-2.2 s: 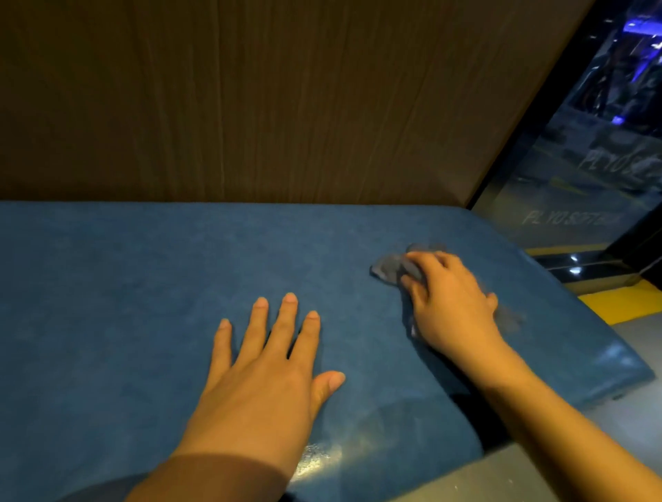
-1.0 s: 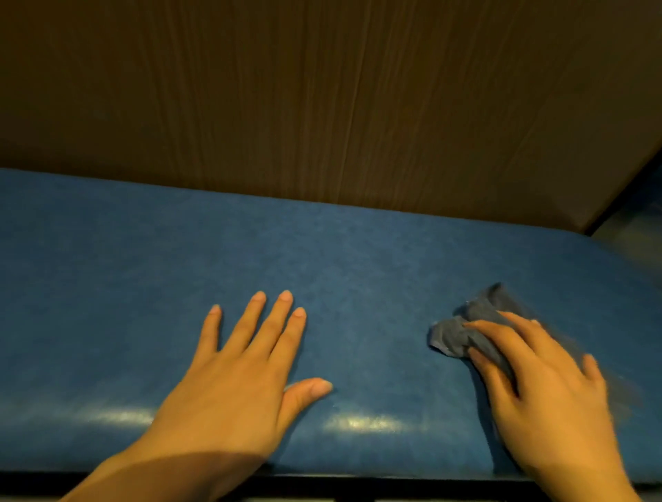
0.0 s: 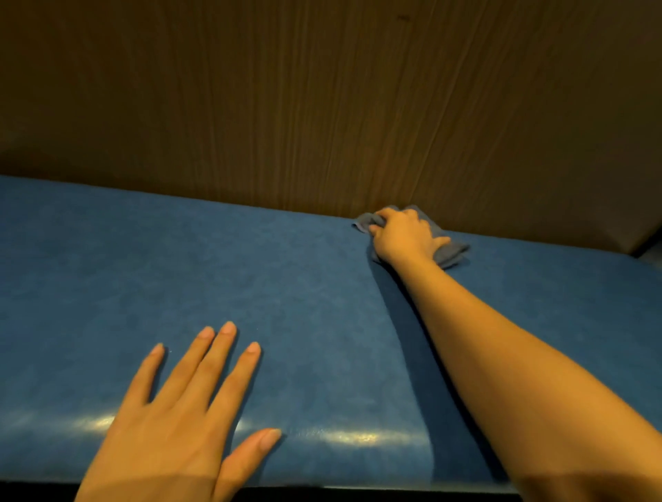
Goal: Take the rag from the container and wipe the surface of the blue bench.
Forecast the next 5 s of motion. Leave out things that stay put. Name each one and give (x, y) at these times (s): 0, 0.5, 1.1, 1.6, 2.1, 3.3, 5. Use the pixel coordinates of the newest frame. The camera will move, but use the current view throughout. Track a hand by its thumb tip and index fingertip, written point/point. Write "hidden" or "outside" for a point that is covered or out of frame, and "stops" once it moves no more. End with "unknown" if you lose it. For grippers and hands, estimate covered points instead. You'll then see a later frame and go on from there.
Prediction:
blue-grey rag: (409, 234) (425, 327) (363, 331) (267, 312) (166, 222) (94, 347) outside
left hand: (274, 403)/(255, 351) (271, 406)/(244, 354) (119, 421)/(109, 343) (61, 391)/(85, 341) (49, 388)/(84, 342) outside outside
right hand: (373, 226)/(374, 220) (382, 349)/(370, 330) (272, 322)/(278, 296) (149, 339)/(157, 313) (57, 232)/(58, 217) outside outside

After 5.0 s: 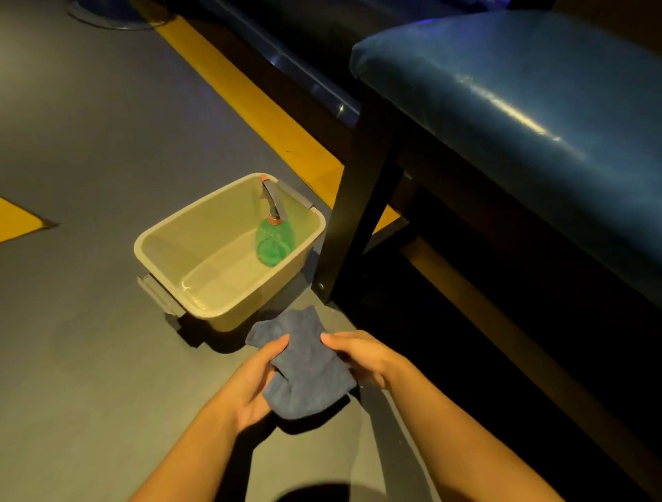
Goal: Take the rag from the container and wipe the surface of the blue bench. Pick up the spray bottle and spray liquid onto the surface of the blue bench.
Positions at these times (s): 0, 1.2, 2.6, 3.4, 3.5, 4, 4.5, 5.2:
blue-grey rag: (302, 362) (283, 366) (319, 373) stops
green spray bottle: (274, 233) (274, 233) (282, 217) outside outside outside outside outside
left hand: (292, 334)/(308, 343) (296, 365)/(286, 335) (236, 212)/(264, 226) unknown
right hand: (318, 336)/(312, 346) (305, 340)/(305, 314) (290, 175)/(287, 168) unknown

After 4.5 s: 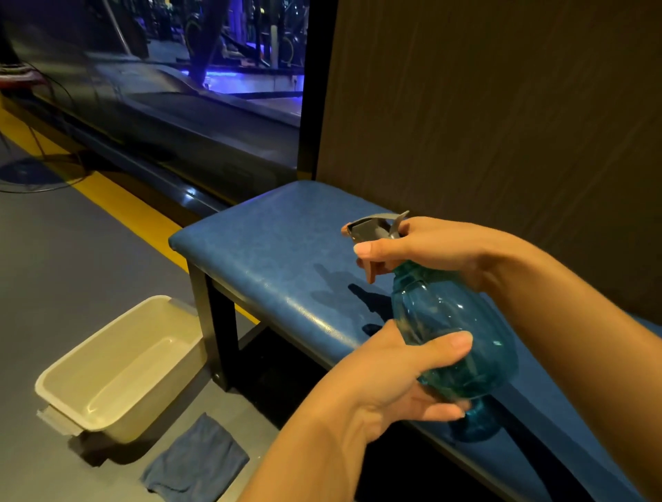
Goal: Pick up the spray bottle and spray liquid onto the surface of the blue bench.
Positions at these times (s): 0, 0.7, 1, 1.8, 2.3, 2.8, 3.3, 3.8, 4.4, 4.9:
green spray bottle: (440, 311) (473, 302) (536, 345) (582, 353) (643, 384) (595, 357) (509, 304) (541, 322) outside outside
left hand: (474, 334)/(465, 316) (489, 297)/(473, 283) (580, 352)/(518, 329) (621, 377)/(549, 335) outside/(593, 352) (638, 379)/(565, 342) (534, 314)/(522, 305) (564, 343)/(561, 314) outside outside
right hand: (349, 251)/(359, 268) (403, 232)/(400, 250) (432, 269)/(435, 284) (497, 272)/(481, 271) (530, 285)/(532, 283) (492, 272)/(473, 258) (432, 236)/(420, 239) (477, 235)/(468, 244) (574, 302)/(585, 326) (639, 377)/(654, 411)

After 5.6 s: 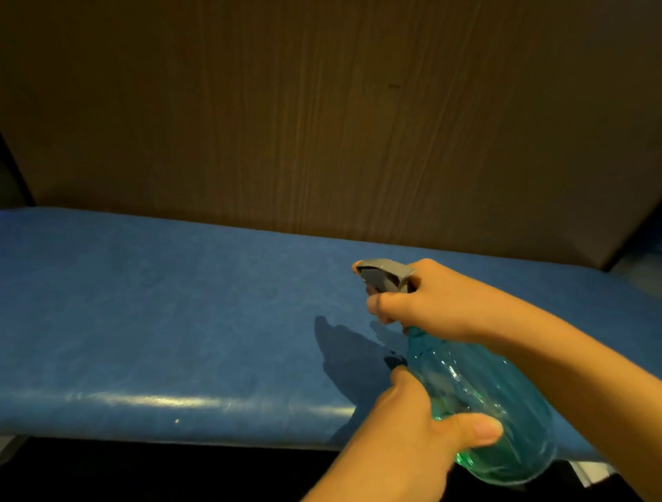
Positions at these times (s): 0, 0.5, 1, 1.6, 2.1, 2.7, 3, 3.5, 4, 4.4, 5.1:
green spray bottle: (465, 383) (542, 374) (613, 424) outside outside outside outside outside (620, 370) (478, 307) outside
left hand: (497, 410)/(438, 353) (563, 392)/(531, 364) (631, 438)/(605, 411) outside outside/(646, 358) outside outside (635, 419)/(647, 437) (565, 360)/(569, 380) (427, 320)/(454, 337) outside
right hand: (362, 305)/(377, 312) (467, 279)/(465, 291) (527, 315)/(529, 336) (603, 319)/(601, 335) (643, 283)/(649, 298) outside outside outside outside/(628, 268) (483, 203)/(467, 225) outside

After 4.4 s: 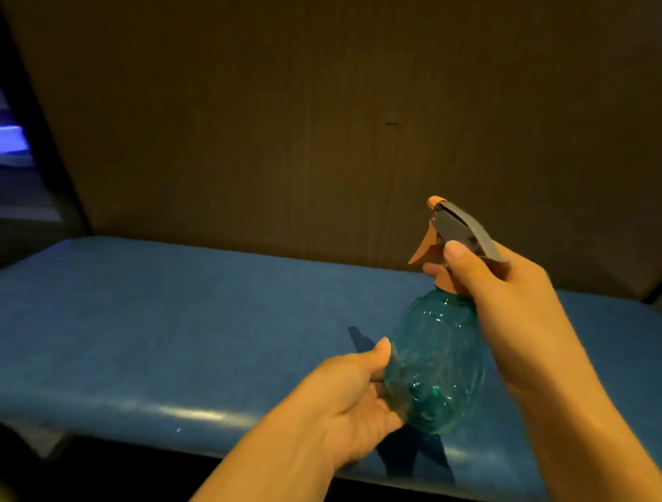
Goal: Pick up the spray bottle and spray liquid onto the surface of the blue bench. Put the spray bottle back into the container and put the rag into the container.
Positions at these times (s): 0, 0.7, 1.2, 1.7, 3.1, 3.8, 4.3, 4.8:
green spray bottle: (440, 336) outside outside outside outside stops
left hand: (400, 348)/(423, 365) outside outside outside outside outside outside outside
right hand: (437, 238)/(425, 258) outside outside outside outside outside outside outside

